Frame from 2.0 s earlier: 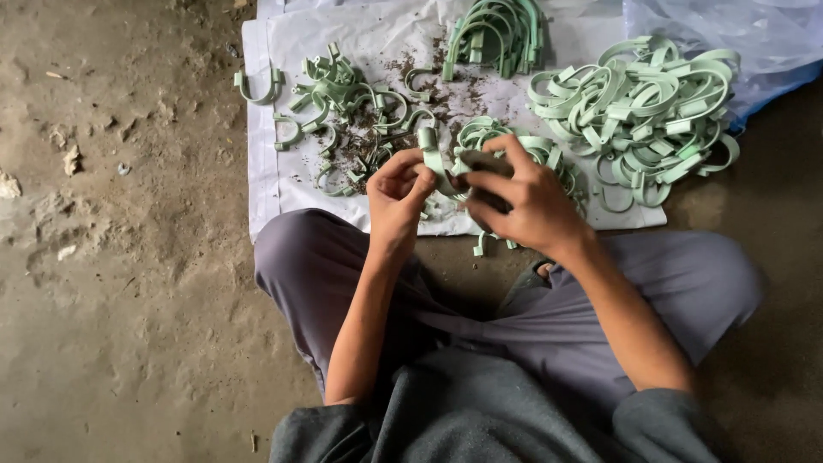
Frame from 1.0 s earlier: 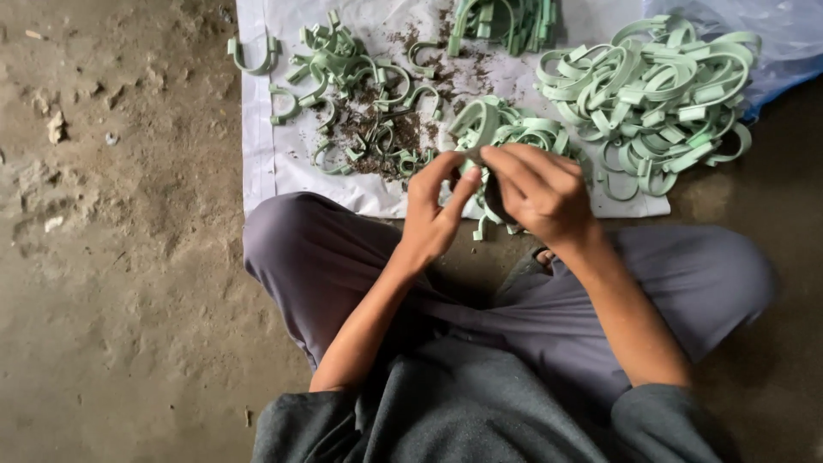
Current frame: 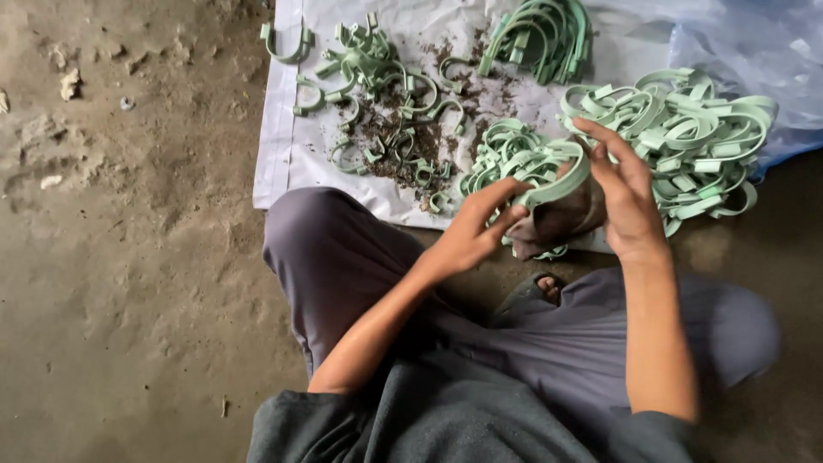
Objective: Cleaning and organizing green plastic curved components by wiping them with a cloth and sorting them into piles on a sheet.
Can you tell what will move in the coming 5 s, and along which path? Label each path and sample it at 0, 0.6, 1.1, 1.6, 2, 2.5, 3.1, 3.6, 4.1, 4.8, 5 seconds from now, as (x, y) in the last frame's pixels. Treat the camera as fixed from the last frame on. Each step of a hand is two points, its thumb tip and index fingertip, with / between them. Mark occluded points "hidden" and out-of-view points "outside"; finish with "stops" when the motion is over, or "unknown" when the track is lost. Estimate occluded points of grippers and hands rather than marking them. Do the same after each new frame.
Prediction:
green curved plastic clamp: (566, 180) (520, 158) (511, 180) (529, 163) (550, 192) (529, 185) (528, 199) (519, 189) (506, 185) (518, 193) (499, 174)
brown wiping cloth: (556, 221) (539, 215) (533, 223) (540, 226) (564, 217) (538, 242) (546, 244) (557, 248) (581, 228) (580, 237) (599, 223)
left hand: (529, 208)/(534, 194) (515, 189)/(521, 184) (514, 189)/(516, 193) (509, 191)/(516, 199) (523, 214)/(526, 226) (518, 213)/(510, 226) (510, 216)/(507, 230) (508, 217)/(520, 231) (482, 204)/(491, 225) (491, 210)/(500, 235) (475, 199)/(489, 214)
right hand: (594, 146)/(574, 126) (564, 163)/(571, 148) (523, 176)/(521, 169) (536, 183)/(534, 179) (564, 158)/(579, 152) (552, 178)/(540, 165) (552, 197)/(533, 190) (585, 197)/(586, 185) (604, 169)/(599, 167) (576, 195)/(576, 195) (615, 175)/(612, 172)

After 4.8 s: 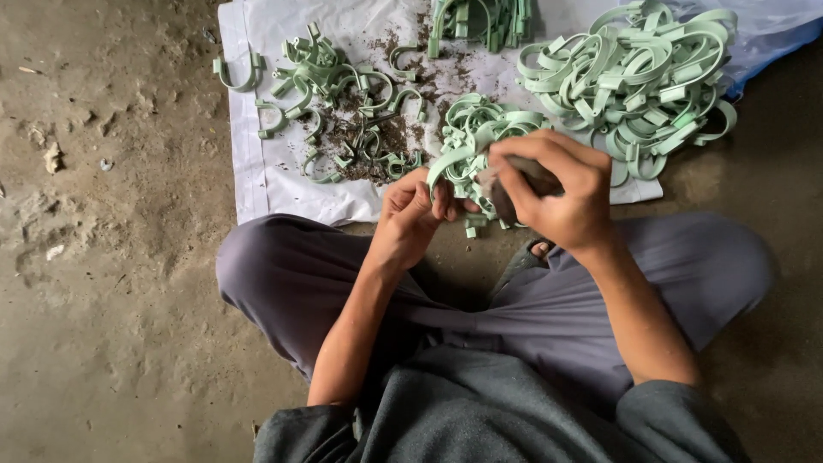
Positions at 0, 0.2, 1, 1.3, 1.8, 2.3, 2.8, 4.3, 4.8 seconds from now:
green curved plastic clamp: (446, 161) (424, 147) (395, 158) (408, 158) (445, 148) (462, 139) (480, 171) (460, 161) (454, 184)
brown wiping cloth: (517, 190) (536, 173) (466, 217) (473, 215) (494, 202) (491, 204) (490, 221) (493, 205) (471, 224)
left hand: (422, 184)/(441, 206) (405, 176)/(426, 188) (431, 177)/(438, 169) (430, 178)/(437, 171) (449, 190)/(456, 184) (466, 202)/(456, 162) (478, 210)/(476, 193) (448, 187)/(451, 204) (459, 197)/(451, 196)
right hand: (505, 150)/(502, 149) (540, 121)/(535, 118) (444, 203)/(455, 179) (454, 192)/(457, 187) (468, 179)/(468, 165) (486, 156)/(481, 154) (486, 149)/(487, 166) (504, 149)/(472, 133) (473, 172)/(452, 161)

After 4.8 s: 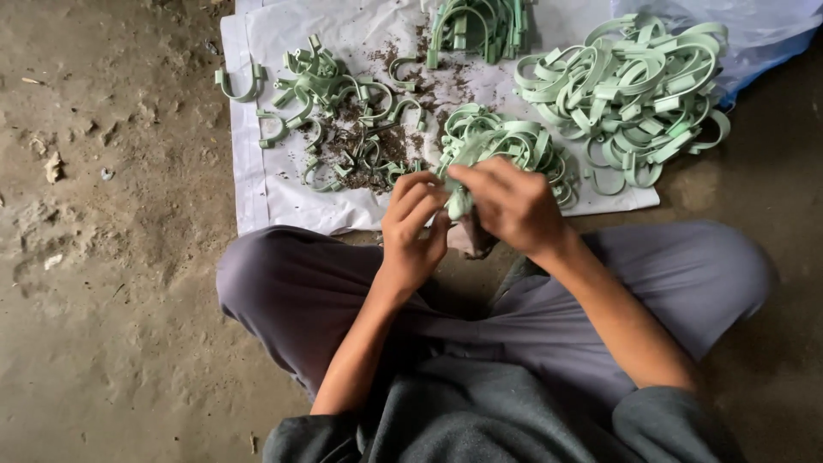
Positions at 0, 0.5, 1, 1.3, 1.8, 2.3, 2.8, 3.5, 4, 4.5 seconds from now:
green curved plastic clamp: (457, 193) (408, 207) (412, 177) (418, 176) (405, 168) (450, 174) (448, 163) (446, 163) (469, 171) (468, 160)
brown wiping cloth: (473, 231) (504, 195) (471, 246) (472, 227) (479, 238) (475, 222) (477, 226) (474, 235) (497, 253) (490, 224)
left hand: (461, 205)/(453, 205) (410, 210)/(416, 210) (442, 209)/(437, 191) (427, 185)/(430, 183) (423, 185)/(423, 188) (455, 211)/(449, 178) (464, 212)/(451, 191) (461, 218)/(441, 181) (464, 216)/(455, 191) (469, 211)/(460, 194)
right hand: (475, 181)/(454, 170) (515, 147)/(491, 131) (454, 209)/(446, 199) (466, 204)/(458, 189) (473, 198)/(463, 201) (460, 188)/(452, 187) (462, 192)/(449, 195) (466, 197)/(451, 194) (491, 215)/(480, 221) (462, 193)/(470, 198)

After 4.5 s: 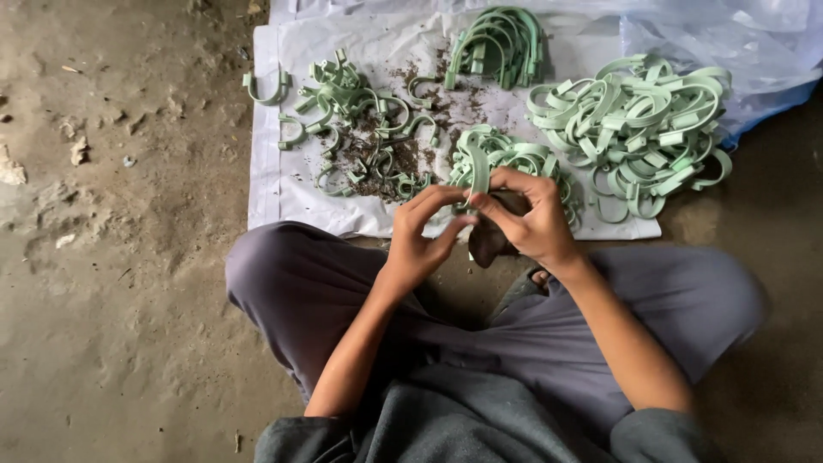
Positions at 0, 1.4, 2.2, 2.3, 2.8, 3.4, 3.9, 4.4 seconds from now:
green curved plastic clamp: (478, 167) (477, 186) (466, 179) (460, 180) (472, 181) (492, 195) (487, 194) (474, 194)
brown wiping cloth: (495, 229) (501, 232) (488, 205) (483, 203) (493, 199) (516, 196) (512, 205) (481, 228)
left hand: (476, 215)/(469, 198) (461, 206)/(460, 203) (453, 201)/(465, 193) (450, 197)/(462, 191) (463, 206)/(462, 211) (461, 219)/(474, 218) (463, 220)/(473, 223) (457, 208)/(457, 206)
right hand: (471, 197)/(478, 203) (477, 158)/(484, 154) (479, 166)/(482, 158) (475, 172)/(474, 164) (485, 158)/(486, 161) (511, 147)/(513, 154) (516, 147)/(517, 149) (472, 182)/(468, 178)

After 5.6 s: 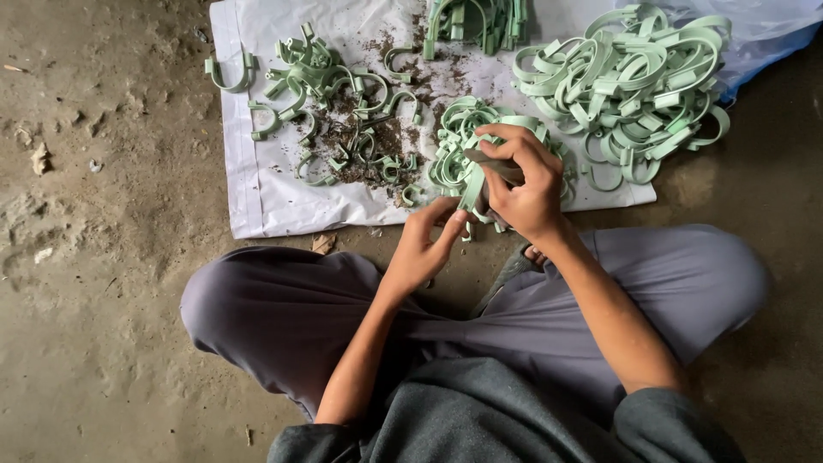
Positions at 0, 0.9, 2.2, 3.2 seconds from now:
green curved plastic clamp: (472, 188) (430, 191) (445, 184) (444, 197)
brown wiping cloth: (502, 180) (453, 223) (483, 225) (463, 229)
left hand: (463, 211)/(472, 209) (430, 189)/(439, 206) (437, 200)/(449, 217) (438, 207)/(438, 196)
right hand: (481, 147)/(484, 155) (445, 197)/(427, 179) (472, 157)/(450, 143) (456, 182)/(445, 171)

